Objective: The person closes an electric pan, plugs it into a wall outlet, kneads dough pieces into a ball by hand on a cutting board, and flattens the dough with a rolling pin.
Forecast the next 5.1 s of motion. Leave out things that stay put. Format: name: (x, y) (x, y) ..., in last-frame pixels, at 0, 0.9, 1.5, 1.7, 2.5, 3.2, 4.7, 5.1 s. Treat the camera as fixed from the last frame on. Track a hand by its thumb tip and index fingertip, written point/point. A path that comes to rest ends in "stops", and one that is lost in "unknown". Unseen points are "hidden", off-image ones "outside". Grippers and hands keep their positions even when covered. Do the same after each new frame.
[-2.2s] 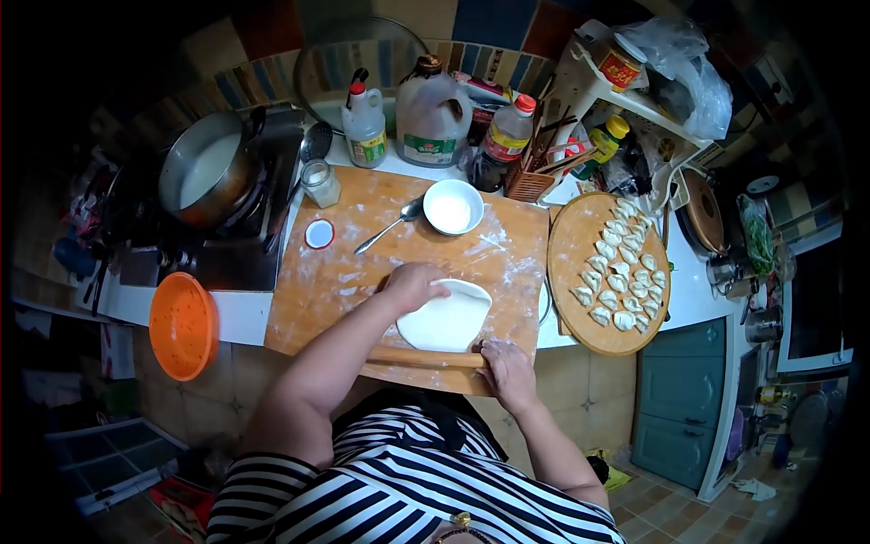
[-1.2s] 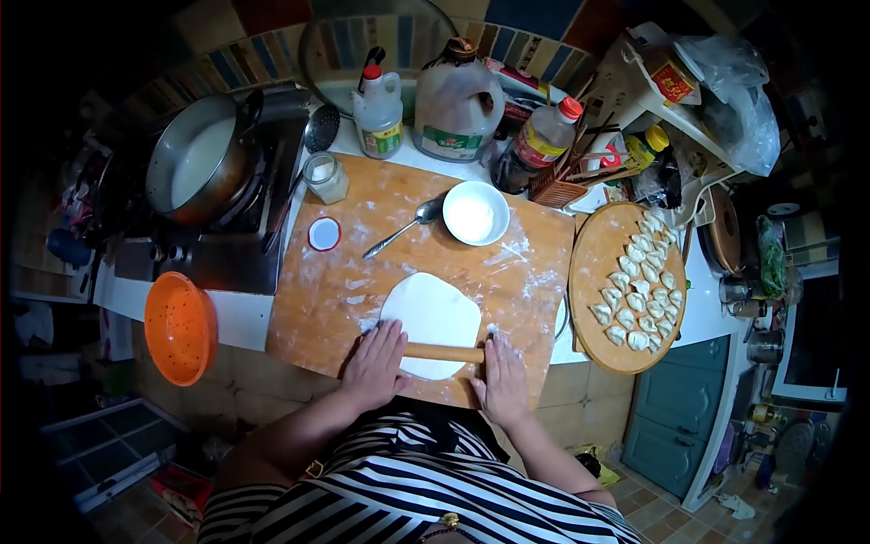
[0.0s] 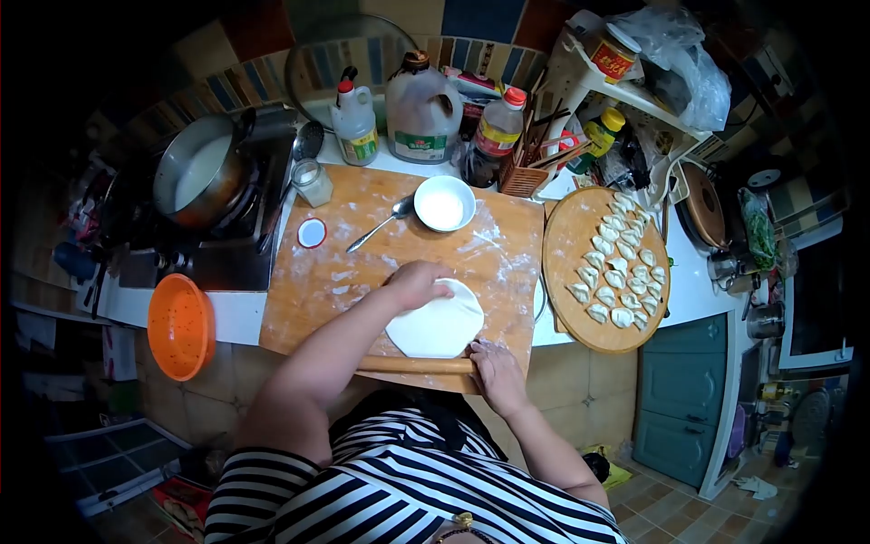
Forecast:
white dough sheet: (436, 320) (410, 306) (406, 305) (411, 302) (413, 305) (390, 300) (400, 303) (423, 312)
wooden rolling pin: (419, 366) (409, 320) (413, 335) (410, 305) (413, 363) (392, 347) (395, 332) (417, 361)
left hand: (447, 296)/(446, 283) (389, 335)/(366, 290) (386, 373)/(371, 328) (387, 307)/(370, 266) (405, 287)/(394, 269) (334, 312)/(327, 309) (388, 275)/(375, 254) (443, 288)/(449, 272)
right hand: (473, 371)/(475, 353) (444, 322)/(462, 285) (451, 352)/(466, 317) (449, 294)/(471, 262) (470, 365)/(467, 350) (447, 347)/(446, 328) (445, 343)/(438, 324) (473, 374)/(464, 354)

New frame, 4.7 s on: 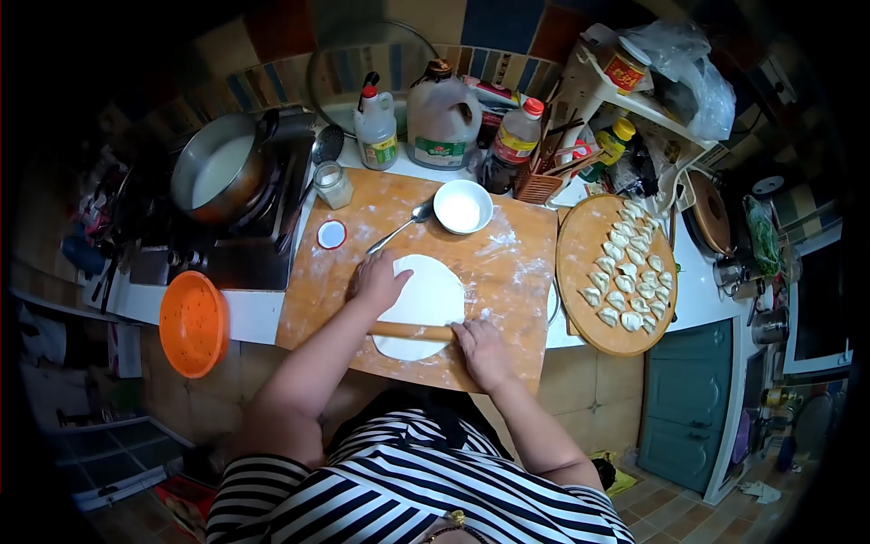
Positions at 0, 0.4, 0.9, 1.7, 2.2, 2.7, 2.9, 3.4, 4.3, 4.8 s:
white dough sheet: (419, 305) (441, 314) (419, 310) (415, 318) (414, 315) (416, 319) (448, 322) (424, 308) stops
wooden rolling pin: (415, 332) (436, 361) (429, 351) (421, 333) (420, 334) (418, 341) (427, 360) (418, 342) (437, 283) (431, 333)
left hand: (407, 277)/(396, 256) (461, 290)/(467, 275) (391, 286)/(384, 279) (404, 367)/(379, 323) (392, 361)/(381, 322) (414, 297)/(409, 284) (465, 298)/(464, 287) (379, 297)/(367, 290) (415, 251)/(393, 216) (413, 295)/(409, 270)
right hand: (463, 344)/(457, 325) (489, 374)/(482, 354) (486, 360)/(477, 341) (462, 351)/(470, 316) (460, 359)/(466, 324) (475, 361)/(466, 337) (483, 377)/(474, 354) (473, 353)/(464, 333) (483, 248)/(504, 229) (472, 345)/(473, 327)

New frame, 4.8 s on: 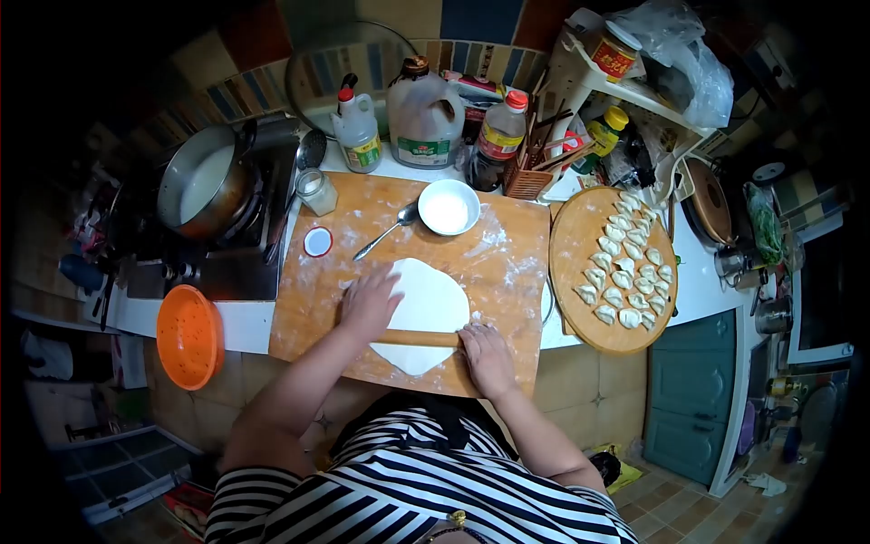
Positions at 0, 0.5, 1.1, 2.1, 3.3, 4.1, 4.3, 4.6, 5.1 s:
white dough sheet: (419, 314) (435, 322) (401, 309) (401, 304) (403, 311) (399, 307) (399, 309) (400, 306) (418, 293)
wooden rolling pin: (420, 339) (418, 360) (399, 335) (401, 317) (407, 305) (402, 344) (399, 332) (397, 323) (421, 316)
left hand: (400, 301)/(395, 275) (450, 296)/(454, 287) (363, 305)/(350, 284) (385, 315)/(367, 279) (373, 320)/(366, 290) (382, 370)/(366, 329) (380, 341)/(364, 301) (378, 285)/(368, 261) (403, 262)/(397, 253)
right hand: (463, 350)/(463, 331) (472, 373)/(462, 352) (452, 343)/(447, 319) (440, 310)/(457, 275) (453, 314)/(458, 291) (443, 352)/(445, 315) (439, 331)/(447, 295) (428, 336)/(432, 303) (472, 322)/(469, 303)

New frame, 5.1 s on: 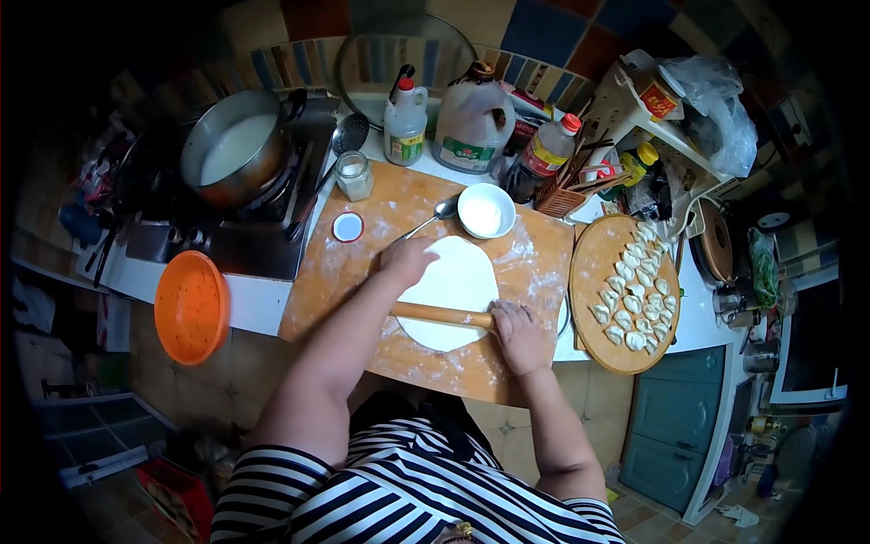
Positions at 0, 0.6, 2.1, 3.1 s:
white dough sheet: (447, 292) (420, 306) (427, 303) (402, 317)
wooden rolling pin: (447, 316) (424, 310) (419, 358) (400, 299)
left hand: (436, 259)/(430, 250) (405, 287)/(390, 249) (423, 268)/(416, 248) (384, 270)/(363, 231)
right hand: (497, 327)/(496, 309) (454, 284)/(471, 261) (470, 356)/(464, 342) (429, 275)/(448, 244)

